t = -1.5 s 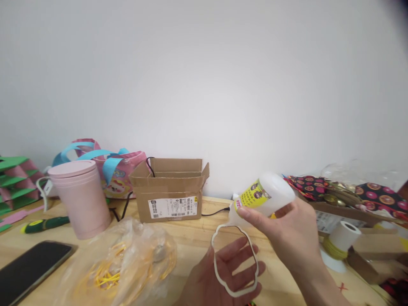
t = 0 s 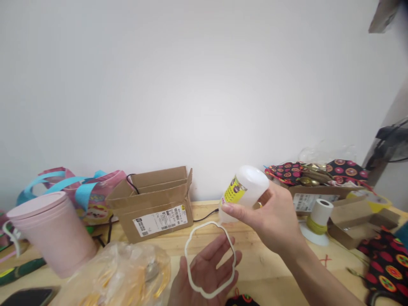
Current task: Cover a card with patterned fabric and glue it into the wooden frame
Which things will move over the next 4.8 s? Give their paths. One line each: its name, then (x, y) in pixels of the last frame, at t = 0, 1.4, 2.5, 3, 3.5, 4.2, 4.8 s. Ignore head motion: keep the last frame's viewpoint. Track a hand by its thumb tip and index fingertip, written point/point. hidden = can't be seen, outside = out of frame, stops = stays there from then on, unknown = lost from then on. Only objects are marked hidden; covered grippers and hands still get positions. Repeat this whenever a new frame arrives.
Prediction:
white glue bottle with yellow label: (243, 191) (244, 195) (229, 212) (228, 209) (225, 218) (223, 221) (219, 230)
pale flower-shaped wooden frame: (210, 259) (203, 255) (214, 263) (215, 262) (214, 261) (213, 260) (211, 257)
left hand: (184, 255)/(227, 236) (176, 249)/(222, 232) (186, 250)/(234, 242) (188, 250)/(235, 242) (190, 245)/(234, 239) (191, 241)/(233, 235) (189, 240)/(222, 232)
right hand: (220, 205)/(230, 192) (223, 212)/(230, 194) (206, 225)/(218, 211) (204, 226)/(215, 210) (201, 232)/(214, 216) (198, 238)/(213, 222) (198, 258)/(210, 232)

